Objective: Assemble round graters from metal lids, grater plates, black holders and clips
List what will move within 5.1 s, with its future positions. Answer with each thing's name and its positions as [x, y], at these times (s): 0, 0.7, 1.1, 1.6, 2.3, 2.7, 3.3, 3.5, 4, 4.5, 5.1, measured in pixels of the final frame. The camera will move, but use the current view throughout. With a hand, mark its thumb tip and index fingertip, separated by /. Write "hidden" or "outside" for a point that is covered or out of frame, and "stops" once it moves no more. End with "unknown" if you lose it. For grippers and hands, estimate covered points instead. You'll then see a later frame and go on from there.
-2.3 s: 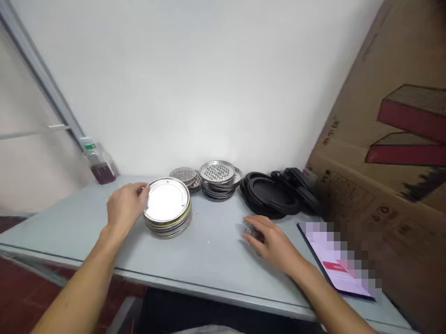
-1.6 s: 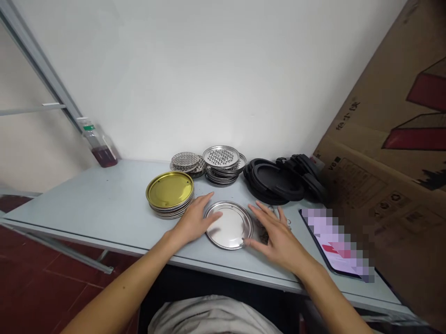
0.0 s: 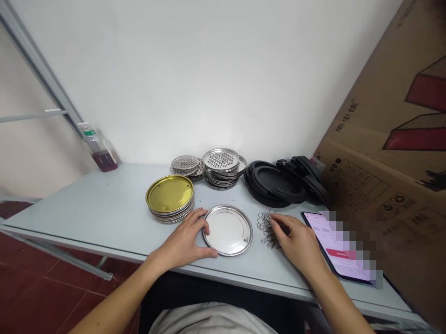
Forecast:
flat metal grater plate: [185, 162] [189, 163] [190, 163] [188, 150] [224, 224] [229, 226] [228, 226] [228, 228] stops
left hand: [215, 256]/[207, 236] [198, 169]/[185, 158] [196, 168]/[184, 159] [195, 160]/[185, 151] [221, 243]/[224, 219] [224, 249]/[231, 218] [220, 264]/[223, 225] [221, 260]/[225, 229] [221, 263]/[222, 236] [222, 266]/[225, 228] [230, 269]/[226, 232]
right hand: [274, 221]/[269, 217] [271, 222]/[267, 217] [248, 252]/[247, 224] [247, 252]/[246, 227] [248, 252]/[246, 226] [248, 252]/[246, 227] [242, 257]/[240, 221] [239, 257]/[238, 228] [240, 260]/[239, 232] [240, 259]/[240, 223] [241, 261]/[237, 229]

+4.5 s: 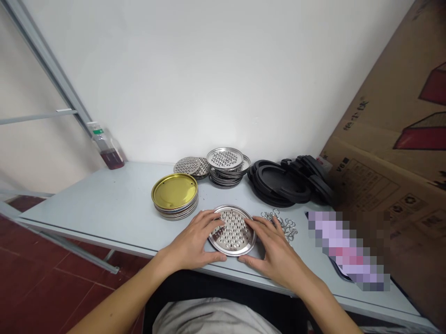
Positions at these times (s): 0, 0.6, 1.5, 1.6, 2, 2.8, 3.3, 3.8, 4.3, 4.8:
left hand: [225, 262]/[228, 225] [233, 265]/[229, 230] [223, 210]/[231, 209] [223, 210]/[231, 208] [222, 211]/[231, 211] [218, 212]/[231, 212] [219, 213]/[231, 212] [219, 212]/[231, 212] [219, 212]/[230, 211] [215, 211]/[226, 210]
right hand: [243, 256]/[244, 221] [244, 258]/[240, 227] [243, 258]/[241, 224] [243, 258]/[241, 224] [243, 257]/[241, 223] [243, 258]/[241, 223] [243, 257]/[241, 223] [243, 255]/[242, 221] [244, 256]/[242, 221] [261, 223]/[261, 211]

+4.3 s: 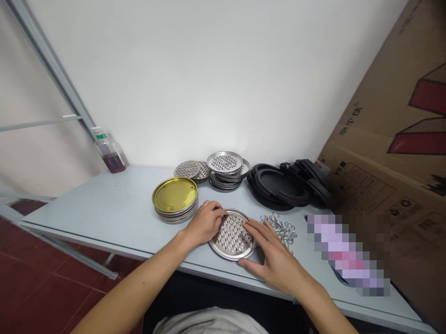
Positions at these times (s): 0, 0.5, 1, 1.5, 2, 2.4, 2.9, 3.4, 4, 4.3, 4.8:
rimmed perforated metal cover: [225, 162] [225, 162] [225, 162] [225, 162] [225, 162] [225, 162] [225, 162] [225, 162] [226, 162] [229, 158] [243, 152]
left hand: [219, 215]/[230, 215] [215, 215]/[226, 213] [220, 214]/[228, 211] [230, 268]/[225, 213] [228, 265]/[225, 222] [229, 265]/[224, 220] [229, 265]/[225, 218] [223, 172]/[226, 169] [223, 168]/[226, 171] [223, 161]/[226, 163] [217, 164]/[218, 162]
right hand: [243, 259]/[242, 225] [260, 226]/[261, 215] [263, 228]/[263, 218] [253, 239]/[254, 220] [247, 249]/[249, 231] [246, 253]/[248, 229] [246, 254]/[248, 224] [246, 255]/[249, 224] [247, 255]/[248, 224] [247, 255]/[248, 224] [254, 239]/[268, 207]

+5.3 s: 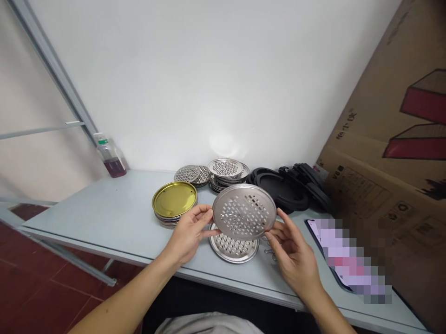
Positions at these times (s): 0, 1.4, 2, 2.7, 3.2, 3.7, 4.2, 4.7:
rimmed perforated metal cover: [244, 212] [234, 234] stops
left hand: [215, 211]/[216, 212] [218, 258]/[217, 218] [217, 263]/[216, 220] [225, 263]/[227, 226] [225, 263]/[227, 226] unknown
right hand: [270, 236]/[277, 211] [247, 261]/[250, 227] [247, 263]/[251, 227] [247, 256]/[248, 227] [246, 258]/[246, 229] stops

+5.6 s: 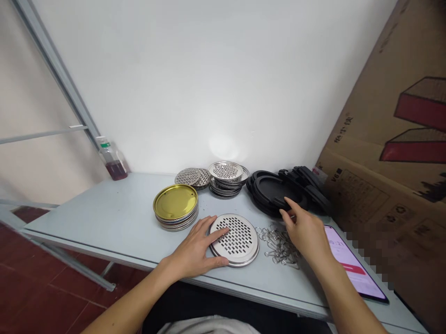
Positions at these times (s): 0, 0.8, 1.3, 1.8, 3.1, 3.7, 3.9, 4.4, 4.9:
rimmed perforated metal cover: [234, 238] [234, 238] [234, 238] [234, 238] [234, 238] [247, 238] [249, 238] [258, 238] [280, 243]
round black plastic holder: [279, 192] [280, 193] [279, 192] [289, 203] [226, 221] [220, 231] [221, 236] [226, 236] [229, 242]
right hand: [284, 211]/[284, 199] [285, 204]/[287, 199] [283, 206]/[285, 202] [289, 221]/[304, 221] [259, 234]/[262, 216] [253, 231]/[256, 219] [253, 230]/[255, 223] [261, 227]/[261, 216] [303, 235]/[293, 220]

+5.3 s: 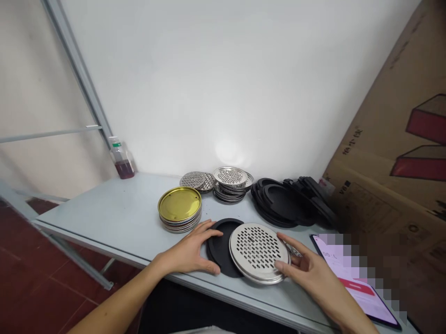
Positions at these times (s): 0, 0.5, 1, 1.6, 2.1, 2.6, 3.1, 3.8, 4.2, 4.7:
rimmed perforated metal cover: [259, 250] [251, 245] [247, 245] [242, 243] [239, 242] stops
left hand: [219, 279]/[223, 236] [226, 277]/[226, 229] [226, 277]/[230, 234] [224, 268]/[227, 233] [225, 269]/[227, 233] [226, 270]/[227, 232] [226, 271]/[227, 232] [226, 272]/[227, 233] [226, 278]/[227, 233] [242, 280]/[245, 243]
right hand: [277, 258]/[274, 233] [266, 273]/[265, 236] [263, 270]/[263, 236] [256, 267]/[258, 236] [258, 264]/[258, 234] [257, 263]/[257, 233] [256, 263]/[258, 232] [254, 261]/[255, 231] [254, 266]/[255, 232] [256, 263]/[254, 235]

